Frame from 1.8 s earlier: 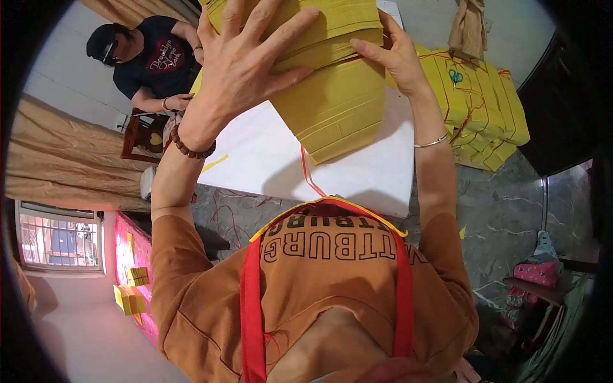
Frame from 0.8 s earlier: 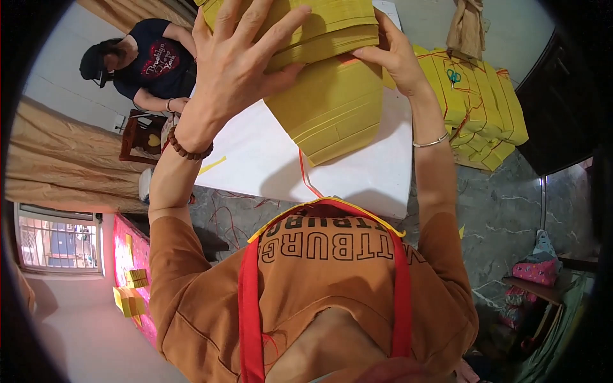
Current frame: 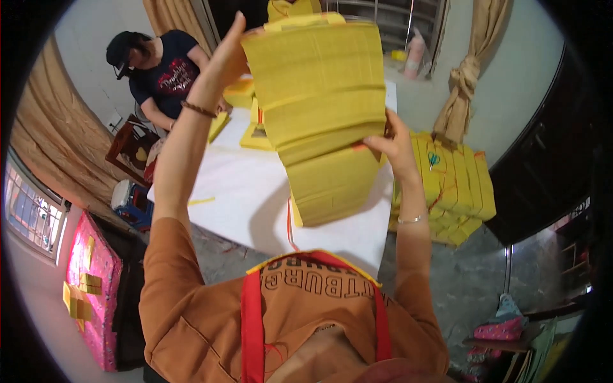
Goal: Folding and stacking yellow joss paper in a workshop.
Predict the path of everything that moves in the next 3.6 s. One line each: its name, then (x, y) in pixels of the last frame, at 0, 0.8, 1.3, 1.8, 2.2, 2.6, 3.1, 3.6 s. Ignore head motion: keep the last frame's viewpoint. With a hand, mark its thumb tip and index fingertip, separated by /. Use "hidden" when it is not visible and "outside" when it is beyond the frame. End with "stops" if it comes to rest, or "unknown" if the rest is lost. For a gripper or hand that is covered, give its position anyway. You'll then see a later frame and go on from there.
shorter stack of yellow joss paper: (318, 86) (308, 84) (303, 85) (292, 63) (201, 103) (201, 147) (236, 172) (251, 186)
left hand: (238, 18)/(271, 30) (243, 37)/(273, 47) (234, 26)/(262, 37) outside/(243, 7) (160, 54)/(182, 53) (169, 120)/(177, 110) (209, 157)/(223, 146) (225, 168)/(233, 156)
right hand: (366, 139)/(372, 104) (399, 68)/(368, 69) (374, 62)/(346, 58) (357, 30)/(322, 25) (262, 105)/(242, 95) (240, 167)/(234, 143) (265, 203)/(264, 183) (279, 215)/(279, 203)

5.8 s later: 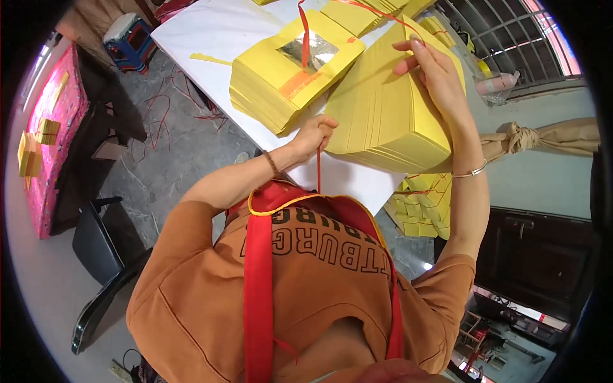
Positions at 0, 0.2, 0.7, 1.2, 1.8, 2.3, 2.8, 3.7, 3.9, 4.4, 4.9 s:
red plastic string: (354, 6) (362, 12) (379, 81) (400, 62) (405, 63) (411, 54) (397, 59) (398, 61) (398, 68) (386, 63) (354, 42)
left hand: (331, 133)/(334, 125) (361, 101)/(370, 99) (440, 56)/(450, 53) (391, 60)/(377, 61) (407, 50)/(409, 58) (405, 37)/(409, 41) (379, 49)/(381, 51) (403, 51)/(402, 47) (402, 62)/(395, 57) (396, 45)/(394, 52) (380, 28)/(382, 30)
right hand: (415, 44)/(396, 51) (409, 46)/(394, 51) (400, 50)/(384, 57) (413, 47)/(399, 48) (421, 54)/(424, 48) (423, 63)/(437, 66) (429, 71)/(422, 75) (417, 57)/(411, 56) (418, 58)/(418, 59) (404, 52)/(407, 46) (404, 46)/(403, 45)

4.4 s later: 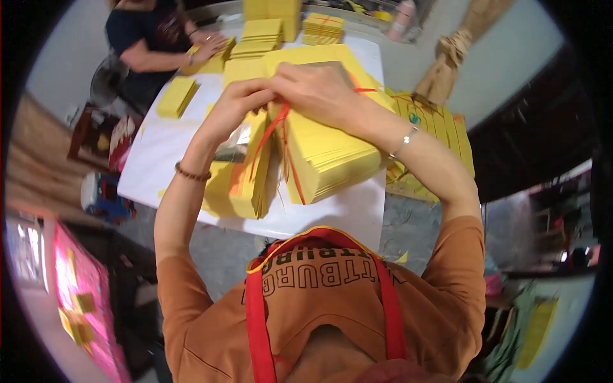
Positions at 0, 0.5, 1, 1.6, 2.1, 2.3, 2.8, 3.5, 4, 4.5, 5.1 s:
tall stack of yellow joss paper: (326, 134) (326, 134) (315, 123) (303, 122) (355, 42) (364, 31) (376, 41) (371, 34) (371, 47) (368, 42) (368, 42)
red plastic string: (284, 108) (249, 113) (252, 102) (233, 125) outside outside (400, 18) (357, 14) (343, 55) (359, 30) (377, 2)
left hand: (273, 94)/(279, 99) (254, 90)/(258, 88) (253, 166)/(271, 160) (266, 185)/(279, 180) (306, 76)/(318, 79) (336, 49)/(345, 52) (350, 41)/(358, 51) (356, 41)/(367, 48) (336, 54)/(347, 64) (359, 106)/(356, 89) (372, 139)/(370, 132)
right hand: (281, 96)/(277, 91) (275, 94)/(274, 93) (415, 110)/(388, 101) (349, 127)/(328, 122) (390, 64)/(366, 61) (394, 44)/(372, 45) (382, 47)/(369, 49) (378, 47)/(370, 49) (387, 65)/(383, 66) (384, 96)/(390, 95) (362, 90)/(360, 83)

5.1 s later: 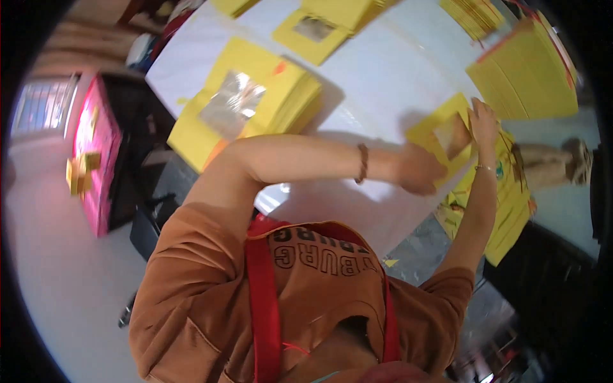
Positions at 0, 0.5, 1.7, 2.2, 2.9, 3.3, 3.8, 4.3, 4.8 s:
shorter stack of yellow joss paper: (244, 105) (244, 105) (374, 194) (381, 193) (362, 184) (359, 181) (332, 210) (328, 214) (282, 266)
narrow yellow paper scrap: hidden (184, 105) (184, 105) (196, 119) hidden hidden hidden hidden hidden
left hand: (430, 193)/(436, 178) (181, 48)/(195, 33) (345, 157)/(348, 149) (196, 119)/(198, 115) (320, 129)/(341, 141) (326, 160)/(335, 153) (322, 140)/(344, 127) (331, 167)/(344, 130) (295, 226)/(315, 223)
right hand: (471, 109)/(475, 99) (335, 127)/(332, 125) (385, 224)/(379, 206) (405, 218)/(397, 202) (405, 236)/(397, 209) (388, 226)/(379, 198) (414, 237)/(415, 197) (365, 200)/(383, 173) (354, 198)/(380, 173)

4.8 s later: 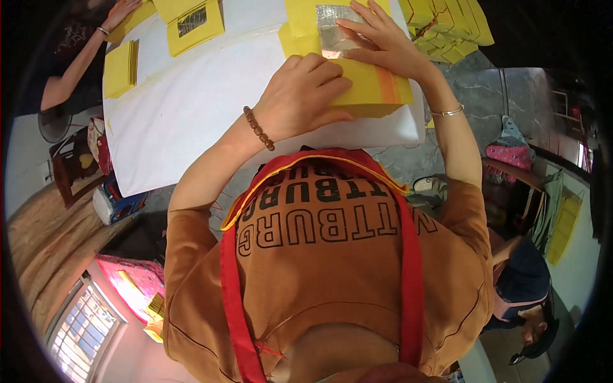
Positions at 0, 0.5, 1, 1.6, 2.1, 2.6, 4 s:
thin bunch of yellow foil sheets: hidden (347, 37) (348, 35) (345, 33) (346, 32) (350, 38) (228, 107)
left hand: (340, 110)/(350, 84) (338, 83)/(337, 75) (336, 62)/(330, 71) (333, 67)/(327, 76) (331, 60)/(328, 67) (316, 74)/(330, 50) (213, 133)/(216, 124)
right hand: (351, 51)/(344, 22) (424, 55)/(388, 58) (433, 67)/(384, 49) (426, 60)/(386, 44) (389, 69)/(380, 52) (386, 77)/(384, 54) (256, 126)/(251, 115)

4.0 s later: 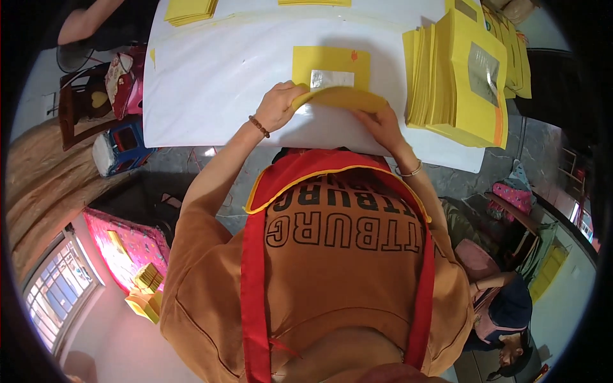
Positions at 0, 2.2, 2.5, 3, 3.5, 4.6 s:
left hand: (306, 101)/(311, 94) (334, 74)/(335, 56) (342, 84)/(351, 69) (334, 80)/(336, 57) (338, 92)/(332, 60) (334, 93)/(348, 78)
right hand: (358, 112)/(355, 99) (354, 93)/(356, 84) (354, 94)/(357, 85) (326, 95)/(336, 68) (321, 97)/(327, 73) (356, 23)/(371, 16)

